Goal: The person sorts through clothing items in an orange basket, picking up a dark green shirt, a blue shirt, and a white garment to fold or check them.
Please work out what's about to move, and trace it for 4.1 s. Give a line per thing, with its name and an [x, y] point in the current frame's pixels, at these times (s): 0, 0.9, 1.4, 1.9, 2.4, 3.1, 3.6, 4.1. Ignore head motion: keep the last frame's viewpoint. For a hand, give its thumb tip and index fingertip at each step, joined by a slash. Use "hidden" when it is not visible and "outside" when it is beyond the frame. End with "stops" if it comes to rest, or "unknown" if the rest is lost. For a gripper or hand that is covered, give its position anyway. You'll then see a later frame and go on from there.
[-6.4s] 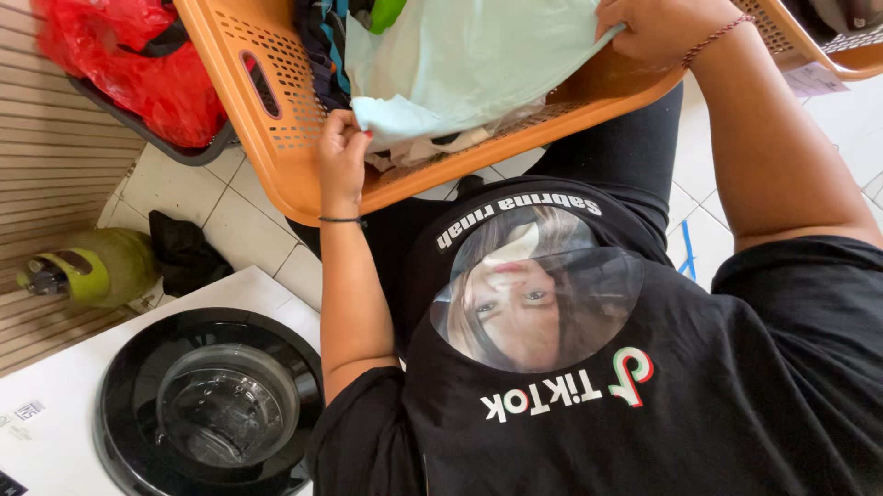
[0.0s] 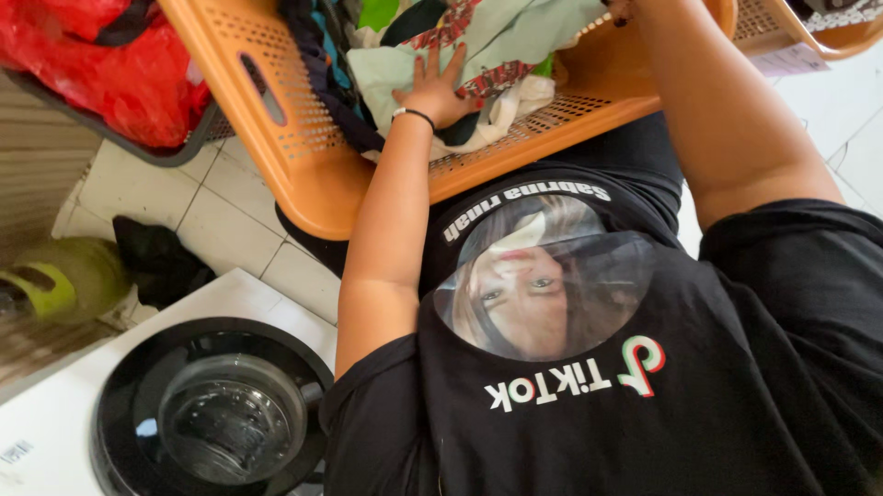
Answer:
mint shirt with cartoon print: [483, 50] [370, 99] [366, 105] [382, 141] [562, 123] outside [516, 11] outside
dark green top: [414, 28] [414, 28] [414, 28] [414, 28] [414, 28] [414, 28] [414, 28] [439, 70]
left hand: [481, 106]/[462, 46] [370, 43]/[355, 39] [391, 51]/[360, 21] [382, 34]/outside [508, 89]/[484, 60] [404, 103]/[390, 91] [412, 107]/[391, 88] [367, 66]/[338, 45]

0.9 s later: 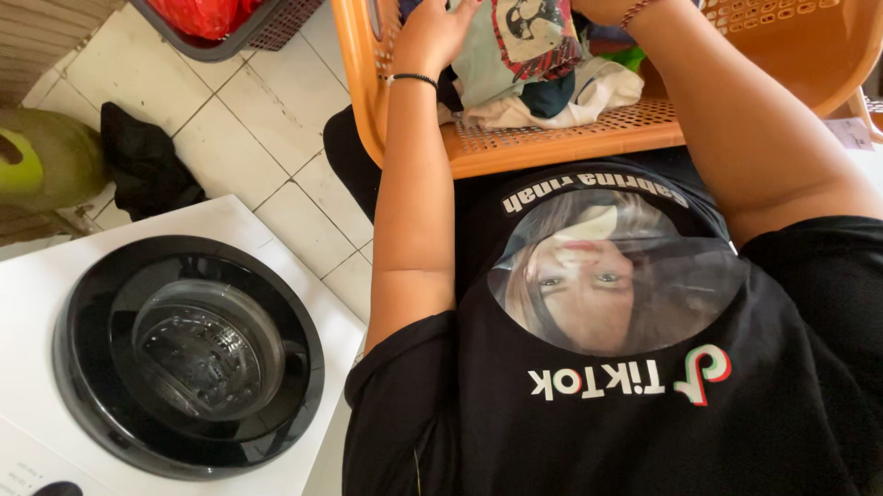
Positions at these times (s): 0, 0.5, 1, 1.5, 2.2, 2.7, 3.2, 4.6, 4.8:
mint shirt with cartoon print: [517, 41] [536, 40] [732, 37] outside outside [660, 4] outside stops
dark green top: [548, 95] [548, 95] [548, 95] [548, 95] [548, 95] [548, 95] [529, 49] [564, 28] [527, 51]
left hand: outside [496, 14]/outside outside [637, 78]/[621, 42] [497, 69]/[486, 53] [501, 76]/[485, 51] [475, 19]/outside [479, 17]/outside [486, 6]/outside
right hand: [563, 0]/[578, 15] [532, 38]/[533, 25] [577, 57]/[579, 35] [600, 95]/[593, 92] [630, 24]/outside [618, 23]/[627, 13] [565, 61]/[579, 23] outside [596, 70]/[607, 3]

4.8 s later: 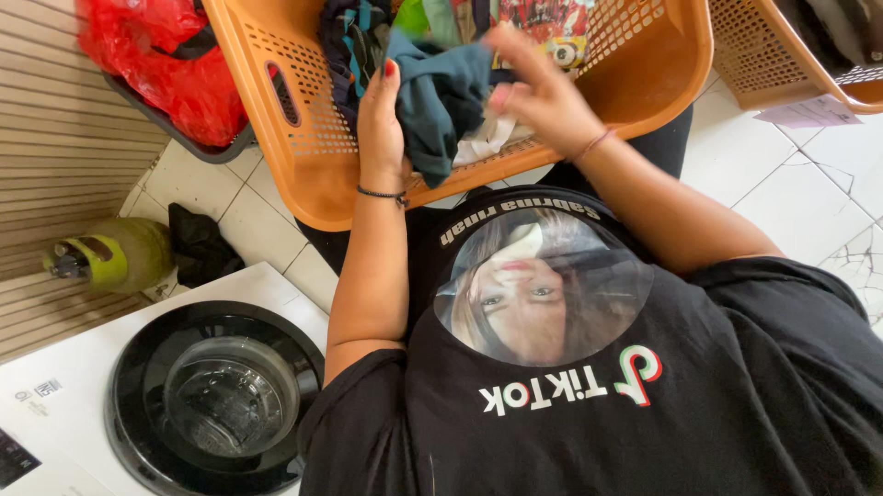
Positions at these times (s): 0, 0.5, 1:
dark green top: [439, 96] [458, 115] [431, 131]
left hand: [392, 67]/[412, 56] [448, 107]/[448, 68] [475, 121]/[468, 116]
right hand: [497, 102]/[491, 46] [475, 124]/[478, 114] [491, 114]/[495, 118]

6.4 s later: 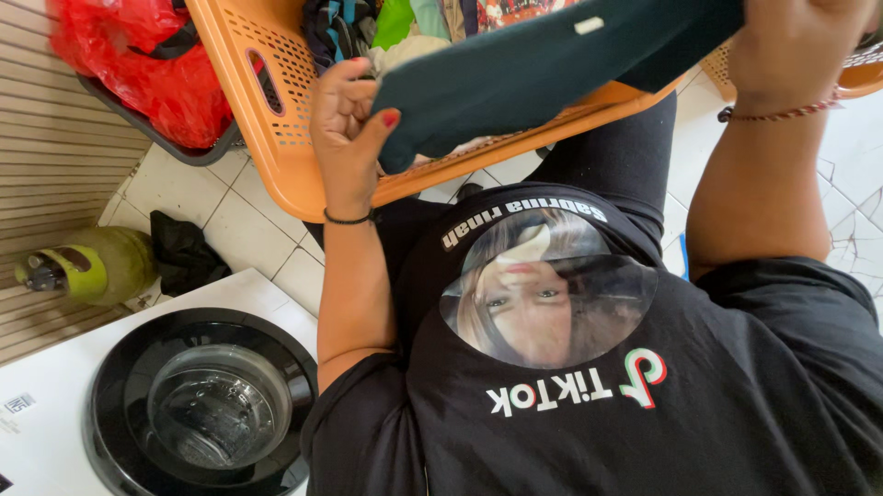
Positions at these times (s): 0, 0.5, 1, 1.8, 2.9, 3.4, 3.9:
dark green top: [552, 72] [574, 72] outside [482, 35] [453, 33] [495, 48] [473, 23]
left hand: [402, 113]/[375, 79] [439, 116]/[442, 88] [373, 18]/[369, 0] [409, 89]/[407, 79] [334, 69]/[324, 61] outside [412, 95]/[415, 82]

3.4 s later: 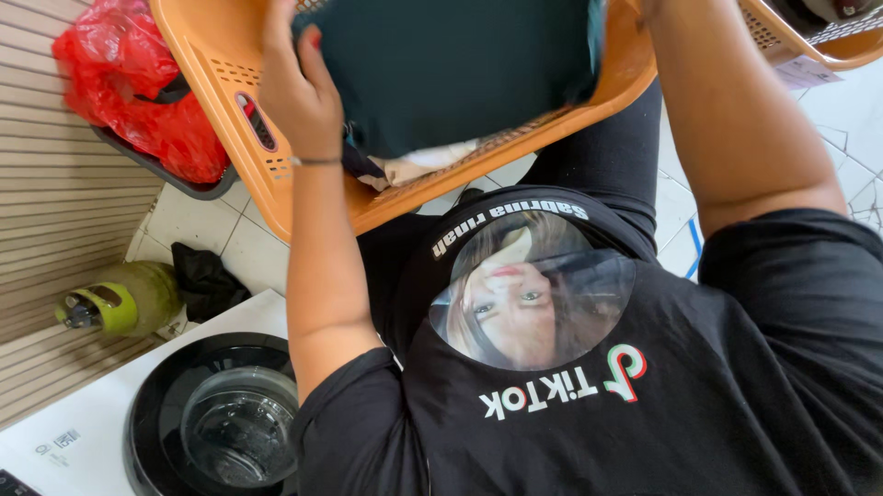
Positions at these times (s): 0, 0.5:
dark green top: [455, 66] [437, 41]
left hand: [309, 34]/[285, 9] [386, 118]/[388, 105]

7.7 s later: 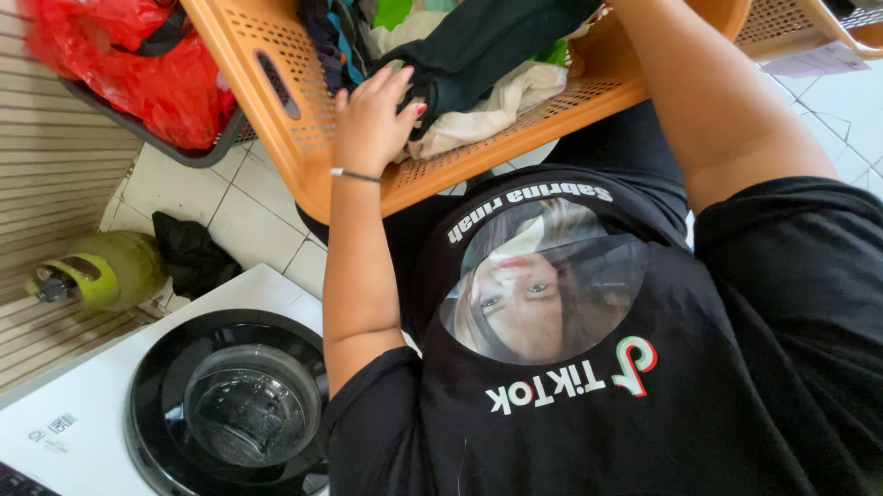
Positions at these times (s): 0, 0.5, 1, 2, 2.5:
dark green top: [483, 48] [464, 67] [450, 81] [514, 32] [554, 0]
left hand: [419, 108]/[405, 70] [387, 129]/[374, 102] [396, 129]/[380, 104] [399, 129]/[386, 105] [408, 142]/[397, 117]

